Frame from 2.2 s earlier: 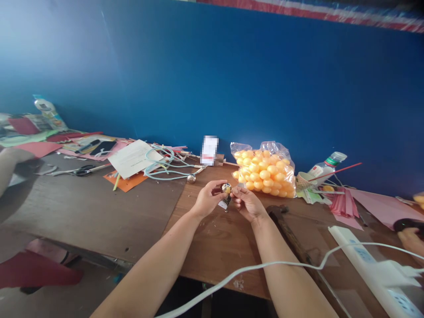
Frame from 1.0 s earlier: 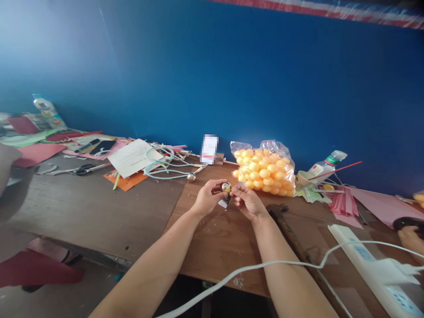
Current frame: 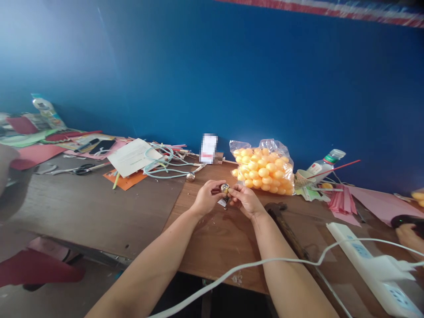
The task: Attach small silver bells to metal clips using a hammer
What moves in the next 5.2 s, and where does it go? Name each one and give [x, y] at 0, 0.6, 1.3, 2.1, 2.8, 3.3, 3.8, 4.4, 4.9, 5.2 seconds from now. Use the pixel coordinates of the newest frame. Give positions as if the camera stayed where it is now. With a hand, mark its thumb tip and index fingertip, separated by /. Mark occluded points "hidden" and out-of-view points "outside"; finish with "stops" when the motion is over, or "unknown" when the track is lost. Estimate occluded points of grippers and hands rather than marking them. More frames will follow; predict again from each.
left hand: [226, 194]/[226, 182] [226, 194]/[226, 183] [225, 188]/[222, 178] [223, 186]/[222, 179] [223, 187]/[225, 181] [218, 183]/[222, 181] [218, 184]/[222, 181] [219, 183]/[221, 179] [222, 185]/[224, 180] [222, 186]/[224, 180]
right hand: [229, 190]/[232, 191] [229, 191]/[231, 192] [230, 188]/[230, 185] [223, 191]/[225, 182] stops

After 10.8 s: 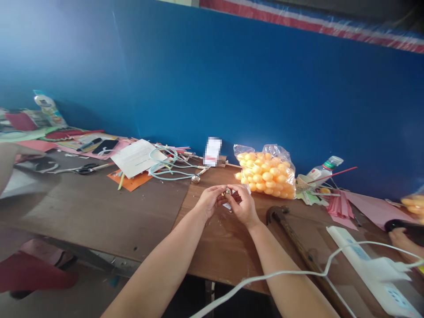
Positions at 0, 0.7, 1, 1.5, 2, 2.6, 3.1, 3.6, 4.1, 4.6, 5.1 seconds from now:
small yellow ball covered with shiny silver pieces: [227, 192] [221, 187] [222, 187] [221, 185] [223, 185] [223, 185] [227, 189] [231, 191] stops
left hand: [227, 187]/[228, 188] [220, 181]/[219, 183] [220, 180]/[221, 184] [216, 179]/[220, 183] [220, 183]/[222, 182] [220, 183]/[222, 182] [225, 187]/[225, 183] [233, 192]/[230, 186] stops
right hand: [229, 195]/[229, 187] [242, 194]/[241, 196] [233, 201]/[232, 199] [232, 198]/[230, 199] [233, 200]/[231, 200] [235, 195]/[234, 198] [244, 189]/[243, 192] [239, 192]/[238, 192] [238, 193]/[236, 194] stops

